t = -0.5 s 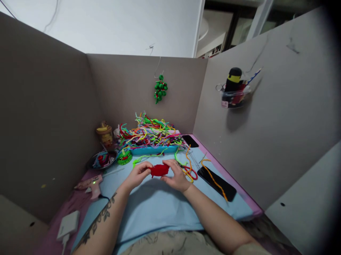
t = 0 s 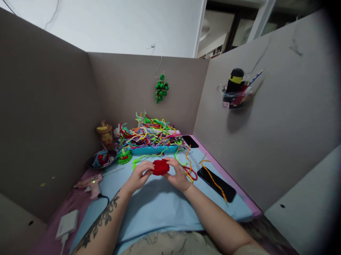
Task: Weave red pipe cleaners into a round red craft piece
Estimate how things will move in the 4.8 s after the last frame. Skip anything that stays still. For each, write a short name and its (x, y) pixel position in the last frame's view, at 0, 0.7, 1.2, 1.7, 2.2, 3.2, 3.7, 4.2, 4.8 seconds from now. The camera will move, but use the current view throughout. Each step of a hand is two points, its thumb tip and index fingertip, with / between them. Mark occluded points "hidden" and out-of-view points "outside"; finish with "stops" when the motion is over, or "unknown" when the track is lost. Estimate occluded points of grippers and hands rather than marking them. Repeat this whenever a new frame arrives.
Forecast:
round red pipe cleaner craft piece: (160, 168) (159, 176) (160, 163) (156, 171) (160, 178) (155, 175) (158, 180) (161, 185) (160, 187)
left hand: (152, 171)/(155, 172) (157, 173)/(160, 172) (160, 173)/(153, 156) (162, 182)/(158, 160) (155, 181)/(161, 167) (149, 169)/(151, 168) (154, 171)/(154, 171) (162, 177)/(161, 174) (162, 177)/(161, 176)
right hand: (164, 173)/(166, 164) (160, 174)/(159, 175) (164, 166)/(164, 166) (166, 165)/(165, 162) (167, 168)/(163, 170) (168, 166)/(169, 163) (163, 172)/(168, 170) (164, 171)/(167, 170) (165, 173)/(165, 165)

